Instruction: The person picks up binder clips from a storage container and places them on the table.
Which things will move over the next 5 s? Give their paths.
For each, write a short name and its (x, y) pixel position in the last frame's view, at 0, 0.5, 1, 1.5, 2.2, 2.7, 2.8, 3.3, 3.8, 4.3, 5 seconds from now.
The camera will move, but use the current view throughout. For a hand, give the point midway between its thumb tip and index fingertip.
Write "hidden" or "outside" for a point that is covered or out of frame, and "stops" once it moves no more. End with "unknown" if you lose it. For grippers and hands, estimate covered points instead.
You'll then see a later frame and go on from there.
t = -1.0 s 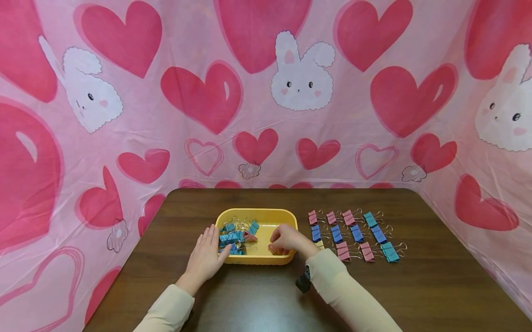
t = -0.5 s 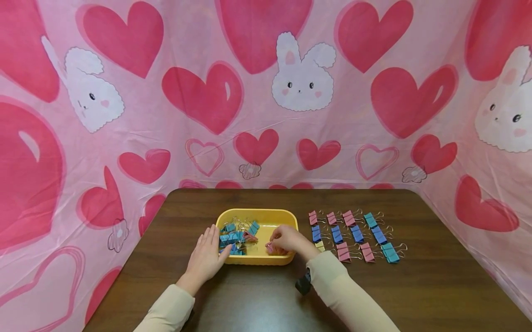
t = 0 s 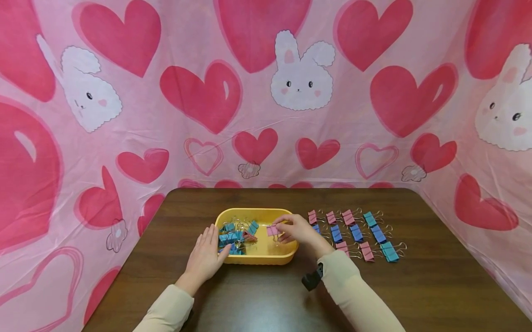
pink binder clip: (272, 231) (283, 219) (294, 213) (317, 211) (320, 252) (323, 276) (322, 274) (324, 270) stops
right hand: (274, 228) (285, 217) (296, 209) (316, 209) (320, 250) (321, 273) (321, 271) (330, 262) (331, 260) (337, 255) (327, 222)

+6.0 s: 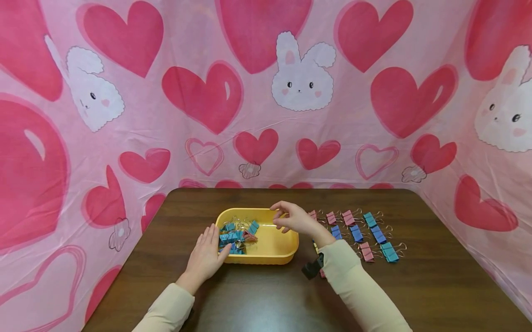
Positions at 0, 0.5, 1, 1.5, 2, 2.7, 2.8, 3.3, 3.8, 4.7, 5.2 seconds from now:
pink binder clip: (250, 238) (250, 238) (250, 238) (249, 237) (252, 236) (260, 230) (264, 227) (277, 222) (287, 224) (313, 225) (333, 239)
right hand: (272, 218) (257, 227) (247, 235) (243, 236) (247, 237) (261, 228) (266, 226) (281, 224) (289, 220) (315, 220) (328, 225)

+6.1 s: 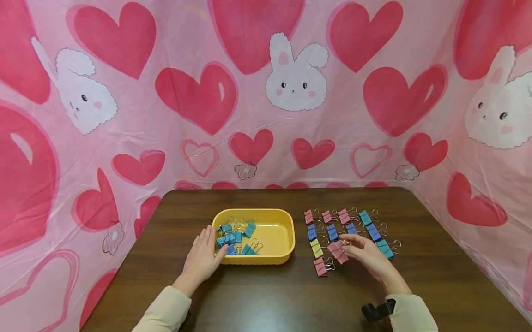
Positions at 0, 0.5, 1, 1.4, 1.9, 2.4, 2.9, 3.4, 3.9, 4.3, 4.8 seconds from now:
pink binder clip: (336, 250) (341, 266) stops
right hand: (343, 243) (348, 262) (352, 269) (357, 263) (357, 233) (333, 204) (298, 200) (272, 214) (259, 229) (252, 239) (252, 246)

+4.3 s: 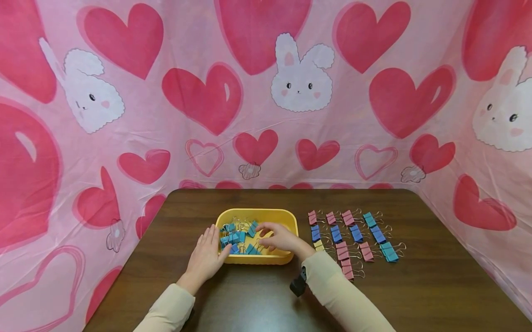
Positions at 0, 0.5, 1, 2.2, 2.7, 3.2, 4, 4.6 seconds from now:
teal binder clip: (252, 250) (253, 250) (257, 246) (301, 227) (328, 234) (357, 244) (371, 271) (371, 271)
right hand: (256, 239) (256, 246) (263, 238) (312, 220) (341, 226) (371, 238) (384, 264) (387, 258)

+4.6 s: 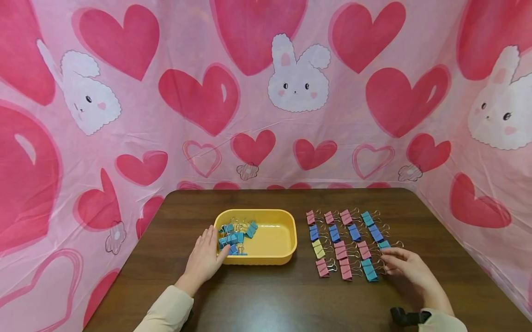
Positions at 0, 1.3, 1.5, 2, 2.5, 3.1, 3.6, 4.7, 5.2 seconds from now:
teal binder clip: (241, 255) (241, 255) (241, 255) (241, 255) (241, 255) (241, 255) (241, 253) (252, 248) (264, 238)
right hand: (385, 257) (316, 195) (300, 195) (267, 207) (247, 226) (237, 244) (236, 250) (253, 240) (268, 230)

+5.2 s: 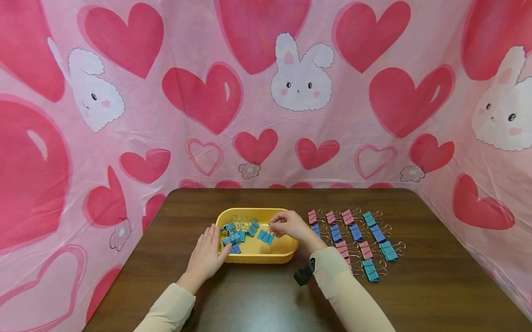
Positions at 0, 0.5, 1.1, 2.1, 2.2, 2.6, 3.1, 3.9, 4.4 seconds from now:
teal binder clip: (266, 237) (279, 230) (304, 225) (367, 232) (373, 235) (389, 251) (393, 267) stops
right hand: (269, 229) (286, 222) (314, 219) (384, 229) (390, 233) (406, 248) (405, 261) (414, 256) (398, 221)

